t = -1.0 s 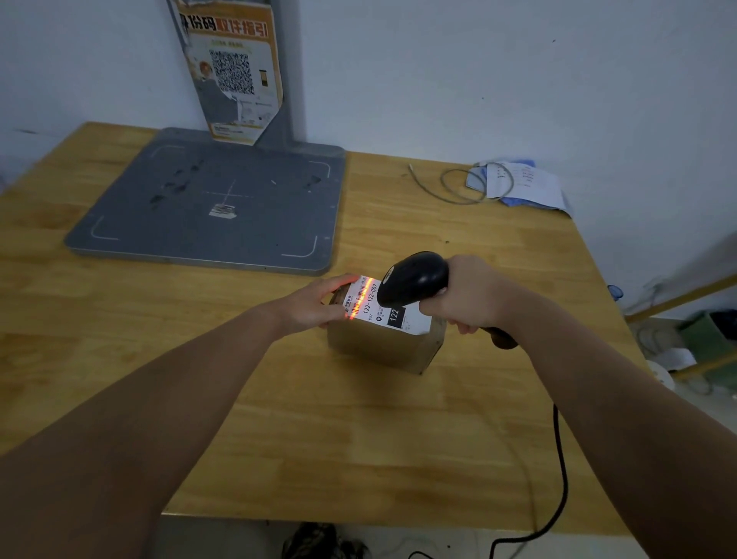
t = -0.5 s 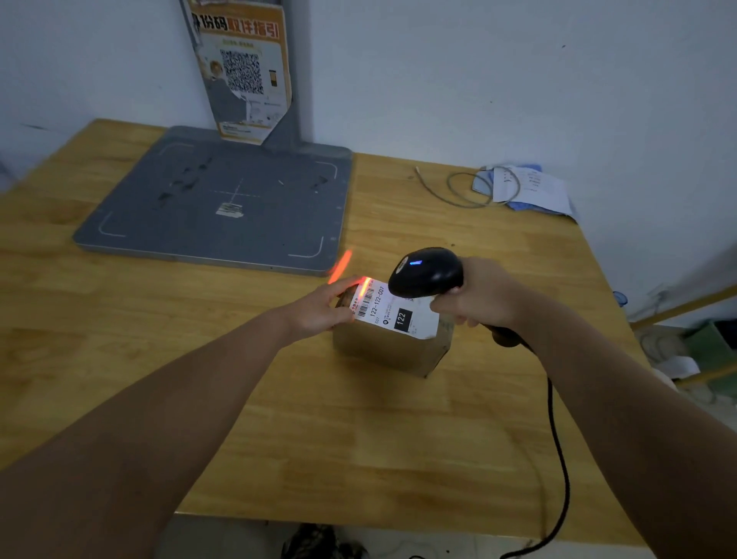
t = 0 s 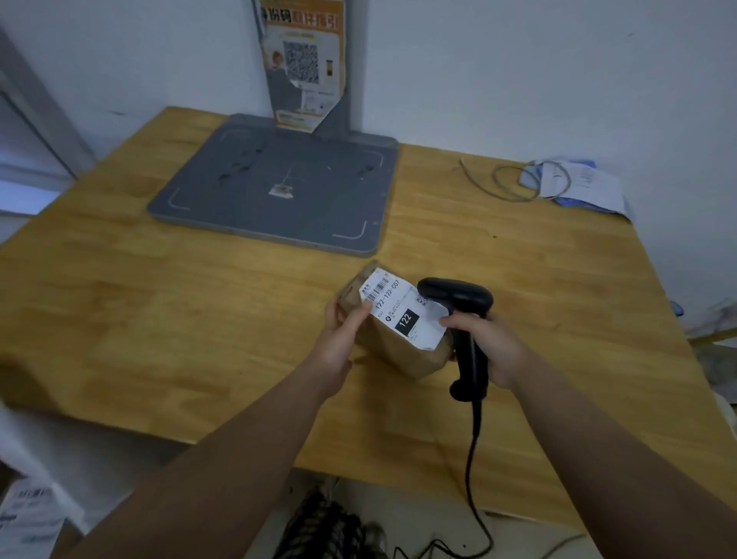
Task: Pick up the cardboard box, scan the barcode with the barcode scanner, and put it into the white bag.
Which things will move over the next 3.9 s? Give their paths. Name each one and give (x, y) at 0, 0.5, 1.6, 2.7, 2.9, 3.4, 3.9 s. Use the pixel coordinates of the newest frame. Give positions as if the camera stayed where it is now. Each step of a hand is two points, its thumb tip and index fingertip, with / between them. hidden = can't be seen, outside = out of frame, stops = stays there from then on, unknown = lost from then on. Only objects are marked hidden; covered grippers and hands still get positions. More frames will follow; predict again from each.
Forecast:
small cardboard box with white label: (397, 319) (190, 364) outside hidden hidden hidden hidden
black corded barcode scanner: (465, 328) (282, 385) outside (449, 339) (494, 324) (471, 289) (481, 292)
left hand: (370, 302)/(349, 290) (200, 354)/(125, 320) outside (340, 337)/(341, 310) (375, 322)/(373, 298) (379, 281)/(377, 267) (397, 284)/(395, 266)
right hand: (438, 323)/(436, 318) (250, 375)/(248, 367) outside (432, 340)/(445, 325) (479, 315)/(484, 327) (460, 297)/(479, 294) (474, 307)/(504, 300)

